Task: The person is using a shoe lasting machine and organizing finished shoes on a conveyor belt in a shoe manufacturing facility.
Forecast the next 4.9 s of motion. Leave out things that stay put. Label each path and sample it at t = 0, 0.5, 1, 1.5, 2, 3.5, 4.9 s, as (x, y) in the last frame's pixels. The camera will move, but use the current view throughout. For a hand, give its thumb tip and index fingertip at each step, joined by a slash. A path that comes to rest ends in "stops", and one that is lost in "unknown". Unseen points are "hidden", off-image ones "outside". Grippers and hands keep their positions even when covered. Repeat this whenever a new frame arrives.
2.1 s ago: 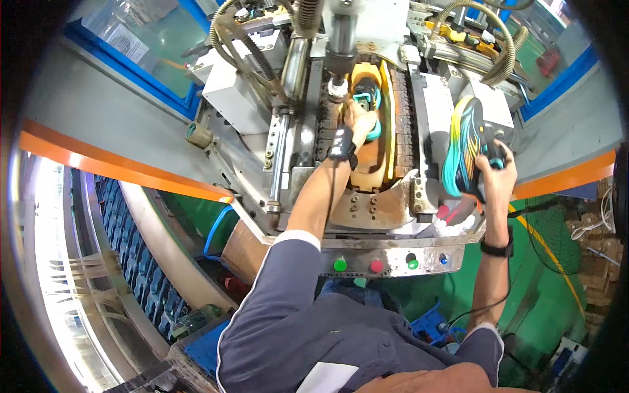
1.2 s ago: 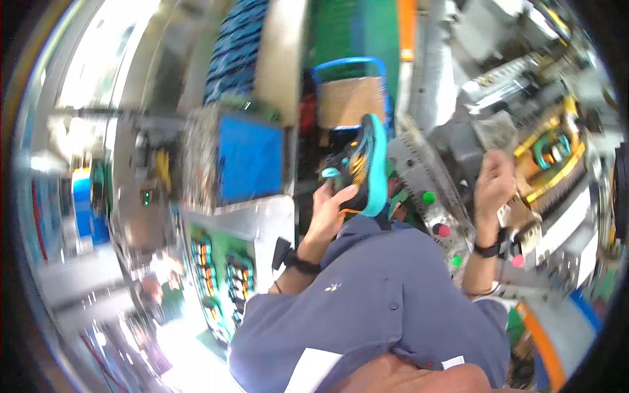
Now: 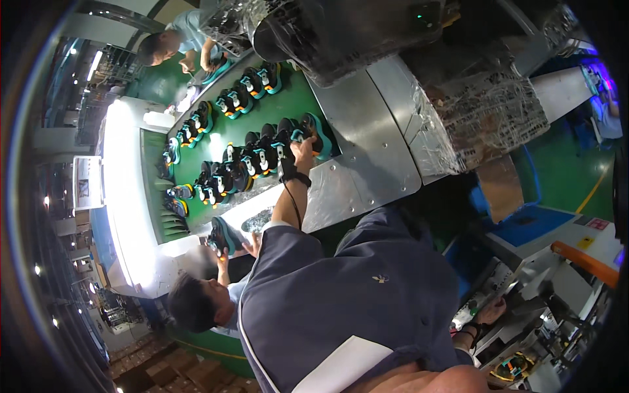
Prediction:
black sneaker with teal sole: hidden hidden outside outside outside (495, 86) (511, 333)
left hand: (316, 143)/(309, 136) (254, 100)/(246, 101) outside outside outside (488, 86)/(478, 56) (499, 305)/(509, 288)
right hand: (499, 298)/(504, 298) (544, 173)/(546, 167) (521, 119)/(523, 113) (517, 111)/(522, 108) (514, 107)/(520, 107) (502, 107)/(515, 83) (496, 323)/(510, 316)

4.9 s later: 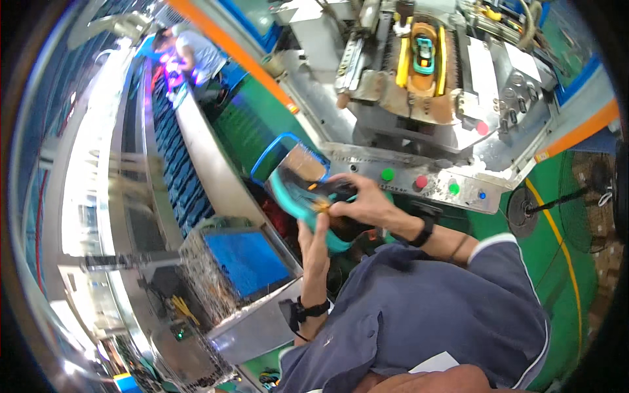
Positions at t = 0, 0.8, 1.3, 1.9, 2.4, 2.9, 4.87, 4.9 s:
black sneaker with teal sole: (424, 52) (430, 47) (367, 77) (329, 144) (344, 153) (358, 166) (254, 370) (254, 370)
black sneaker with teal sole: (314, 206) (522, 108) (432, 56) (430, 51) stops
left hand: (321, 215)/(312, 201) (436, 66)/(420, 56) (356, 123)/(347, 110) (315, 170)/(313, 167) (328, 179)/(330, 180) (348, 199)/(347, 190) (260, 355)/(265, 366) (259, 355)/(264, 366)
right hand: (335, 210)/(330, 183) (531, 112)/(539, 105) (430, 47)/(443, 47) (368, 150)/(373, 148) (367, 169)/(366, 157) unknown

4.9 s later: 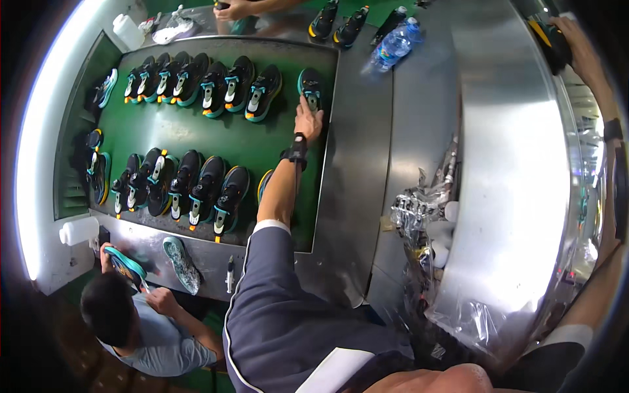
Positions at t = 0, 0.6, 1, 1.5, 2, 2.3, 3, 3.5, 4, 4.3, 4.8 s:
black sneaker with teal sole: (311, 88) hidden hidden hidden hidden hidden hidden hidden hidden hidden (294, 92)
black sneaker with teal sole: (550, 43) (593, 244) outside outside outside outside outside stops
left hand: (321, 112)/(300, 95) (379, 323)/(384, 314) outside/(482, 370) outside outside outside outside/(412, 389) outside/(402, 391) outside outside/(398, 392) outside/(376, 390)
right hand: (562, 43)/(547, 16) (585, 271)/(594, 273) outside outside outside outside outside (366, 377)/(367, 377) outside outside unknown

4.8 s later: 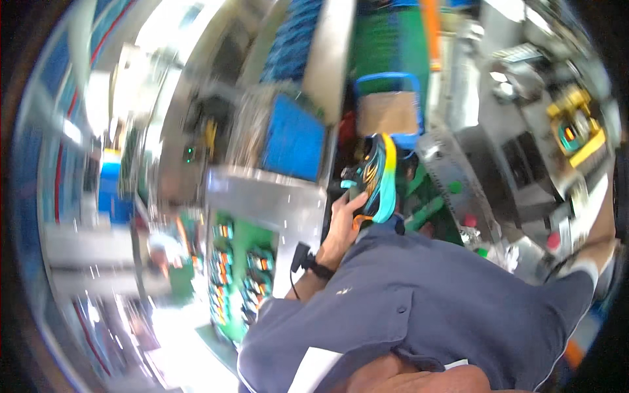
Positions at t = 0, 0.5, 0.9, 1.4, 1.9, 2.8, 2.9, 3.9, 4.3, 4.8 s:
black sneaker with teal sole: (374, 179) (286, 232) (240, 227) hidden hidden hidden hidden hidden hidden hidden
left hand: (363, 194)/(366, 186) (292, 234)/(294, 232) (242, 228)/(243, 229) (264, 208)/(266, 205) (140, 179)/(169, 157) (175, 23)/outside (175, 18)/outside (166, 51)/(220, 4) (170, 50)/outside (168, 64)/(212, 9)

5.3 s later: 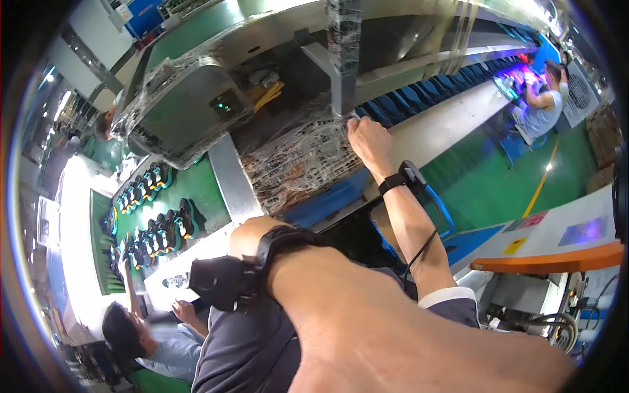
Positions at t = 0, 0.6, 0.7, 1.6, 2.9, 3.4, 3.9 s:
black sneaker with teal sole: hidden hidden hidden hidden outside (205, 10) (253, 72)
right hand: (355, 118)/(365, 129) (346, 122)/(349, 133) (349, 120)/(352, 130) (345, 117)/(355, 125) (349, 134)/(360, 133) (345, 130)/(353, 134) (330, 136)/(366, 94)

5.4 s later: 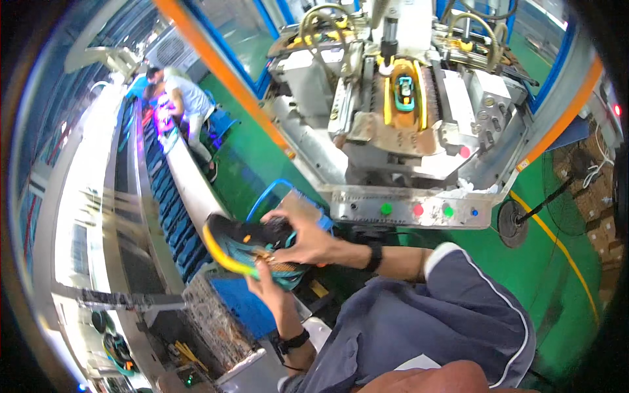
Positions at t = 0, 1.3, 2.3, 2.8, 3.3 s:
black sneaker with teal sole: (405, 92) (382, 101) (338, 151) (345, 150) (363, 182)
black sneaker with teal sole: (254, 248) (410, 86) (404, 89) stops
left hand: (259, 262)/(257, 251) (378, 132)/(373, 129) (314, 215)/(312, 212) (320, 211)/(316, 208) (343, 236)/(334, 234)
right hand: (275, 257)/(268, 221) (413, 77)/(423, 74) outside outside (363, 206)/(365, 204)

